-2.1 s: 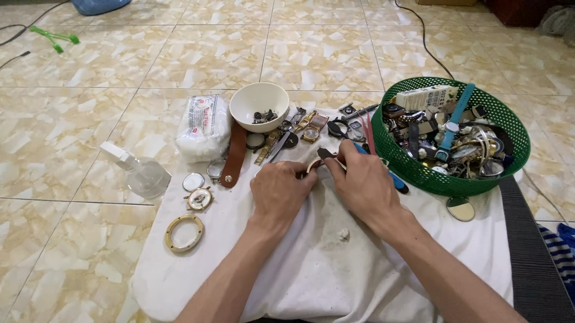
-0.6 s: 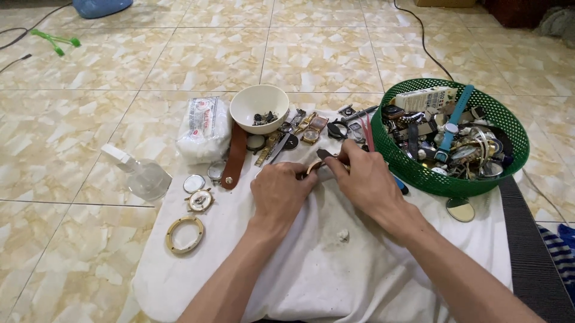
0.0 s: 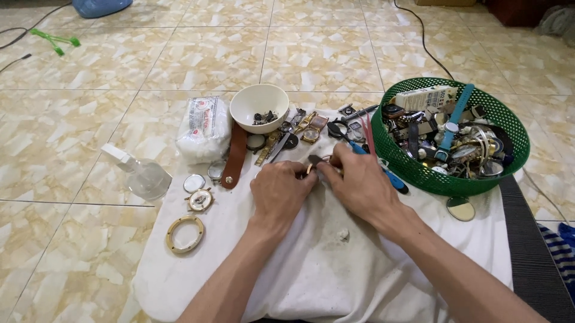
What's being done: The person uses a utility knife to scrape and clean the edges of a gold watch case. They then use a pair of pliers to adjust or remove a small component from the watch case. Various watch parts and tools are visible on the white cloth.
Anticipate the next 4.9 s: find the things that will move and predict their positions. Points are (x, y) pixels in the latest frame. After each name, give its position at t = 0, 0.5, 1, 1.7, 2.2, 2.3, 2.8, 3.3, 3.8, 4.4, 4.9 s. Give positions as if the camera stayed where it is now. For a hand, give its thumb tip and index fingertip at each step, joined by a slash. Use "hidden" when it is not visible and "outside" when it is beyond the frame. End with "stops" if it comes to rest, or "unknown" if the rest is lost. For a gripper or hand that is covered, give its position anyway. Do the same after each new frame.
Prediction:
yellow utility knife: (335, 169) (342, 166) (337, 171) (342, 165) (329, 171) (331, 170) (339, 163) (336, 167) (356, 156) (354, 168) (354, 168)
left hand: (316, 169)/(306, 173) (318, 170)/(307, 175) (315, 170)/(307, 173) (318, 169)/(307, 175) (315, 169)/(308, 172) (315, 172)/(308, 171) (318, 170)/(307, 174) (317, 169)/(308, 174) (314, 168)/(307, 171) (307, 167)/(307, 159) (308, 164)/(306, 160)
right hand: (322, 168)/(335, 170) (328, 164)/(340, 167) (320, 167)/(331, 171) (329, 162)/(343, 167) (316, 169)/(326, 172) (316, 168)/(329, 171) (325, 161)/(338, 164) (321, 163)/(333, 168) (342, 154)/(354, 157) (340, 161)/(352, 163) (341, 160)/(352, 162)

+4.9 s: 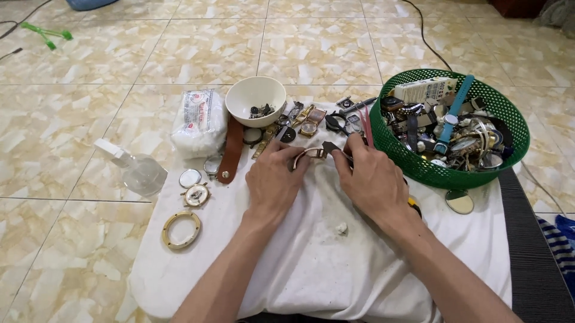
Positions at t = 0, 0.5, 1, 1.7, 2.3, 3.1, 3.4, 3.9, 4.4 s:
yellow utility knife: (352, 162) (347, 171) (347, 170) (332, 153) (328, 154) (319, 146) (317, 144) stops
left hand: (306, 159)/(304, 155) (306, 160)/(302, 157) (306, 162)/(302, 161) (305, 159)/(306, 161) stops
right hand: (339, 155)/(351, 157) (330, 164)/(344, 164) (329, 161)/(343, 161) (323, 150)/(331, 152) (315, 150)/(324, 152) (308, 153)/(316, 159) (317, 149)/(325, 154) stops

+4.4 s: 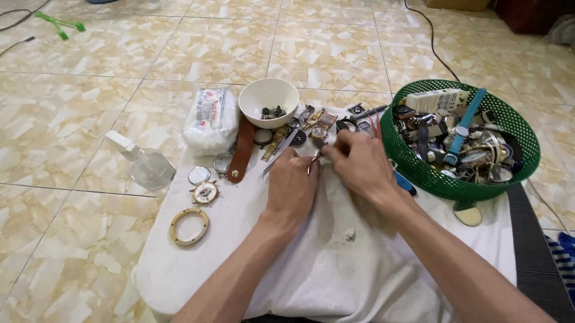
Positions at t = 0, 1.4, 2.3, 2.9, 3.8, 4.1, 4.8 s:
yellow utility knife: (325, 146) (327, 145) (324, 146) (348, 157) (336, 145) stops
right hand: (326, 151)/(332, 155) (327, 147)/(333, 155) (326, 148)/(332, 155) (337, 153)/(339, 156) (340, 144)/(340, 148) (336, 147)/(336, 153) (335, 145)/(335, 151)

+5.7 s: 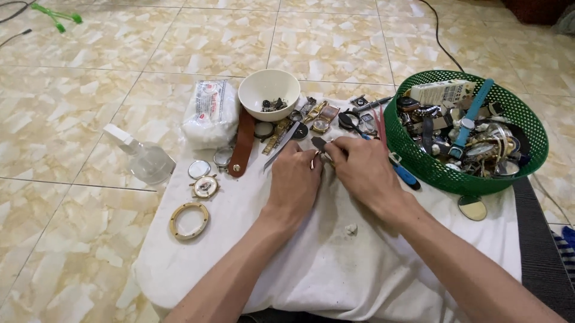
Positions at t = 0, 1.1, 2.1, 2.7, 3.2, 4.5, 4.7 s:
gold watch case: (317, 157) (318, 155) (304, 139) (312, 146) (316, 148) (314, 143) (314, 142)
yellow utility knife: (327, 152) (328, 143) (371, 181) (342, 155) (330, 152) stops
left hand: (320, 157)/(318, 162) (318, 158)/(317, 163) (309, 146)/(310, 143) (311, 154)/(318, 134) stops
right hand: (330, 146)/(329, 158) (332, 140)/(334, 151) (353, 142)/(349, 160) (338, 150)/(336, 149) (334, 149)/(331, 150) (335, 147)/(332, 152) (337, 149)/(334, 157)

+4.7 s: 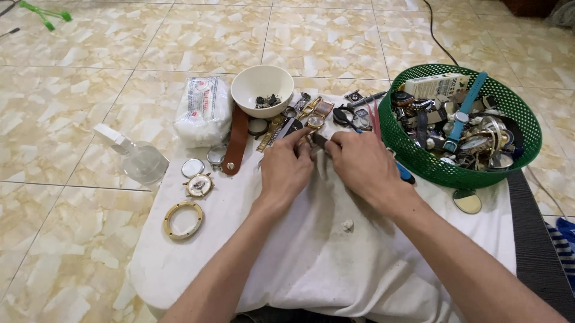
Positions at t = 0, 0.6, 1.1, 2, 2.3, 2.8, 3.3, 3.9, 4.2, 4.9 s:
gold watch case: (310, 138) (317, 142) (319, 143) (324, 144) stops
yellow utility knife: (329, 145) (333, 156) (335, 159) (368, 180) (332, 146) (377, 185) (335, 146) stops
left hand: (304, 147)/(312, 132) (305, 150)/(311, 135) (309, 150)/(318, 133) (314, 145)/(328, 136) (312, 144)/(327, 134) (314, 146)/(328, 134) stops
right hand: (333, 145)/(331, 153) (334, 151)/(332, 160) (335, 148)/(332, 156) (338, 148)/(335, 155) (336, 142)/(335, 149) (331, 155)/(334, 158) (347, 154)/(341, 149) (342, 153)/(338, 152) stops

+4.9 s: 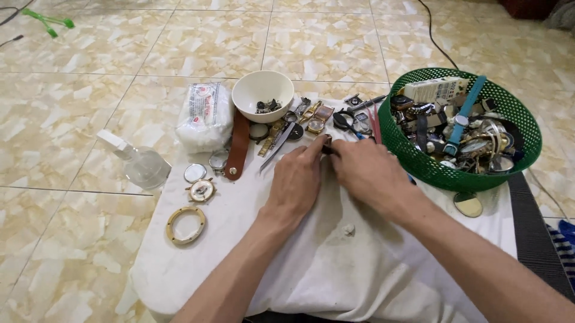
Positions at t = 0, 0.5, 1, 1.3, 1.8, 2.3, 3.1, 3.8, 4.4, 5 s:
gold watch case: (326, 144) (325, 145) (325, 147) (325, 144) (321, 143) (323, 145) (323, 145) (318, 130) (318, 131) (314, 129)
yellow utility knife: (332, 152) (328, 155) (332, 155) (333, 149) (332, 148) (332, 150) (330, 150) (346, 160) (362, 181) (362, 181)
blue and black toothbrush: (363, 139) (363, 139) (363, 139) (363, 139) (363, 139) (363, 139) (363, 139) (363, 139) (366, 145) (364, 153)
left hand: (317, 149)/(327, 136) (316, 147)/(326, 136) (315, 152)/(327, 138) (316, 153)/(326, 137) (313, 151)/(321, 135) (313, 152)/(321, 137) (314, 149)/(327, 138) (308, 142)/(316, 124) (309, 140)/(316, 122) (305, 139)/(310, 122)
right hand: (338, 158)/(333, 156) (331, 160)/(329, 161) (337, 161)/(336, 162) (342, 156)/(340, 159) (338, 155)/(334, 154) (338, 156)/(337, 159) (333, 157)/(336, 161) (344, 165)/(348, 159) (359, 150)/(370, 140) (368, 160)/(356, 151)

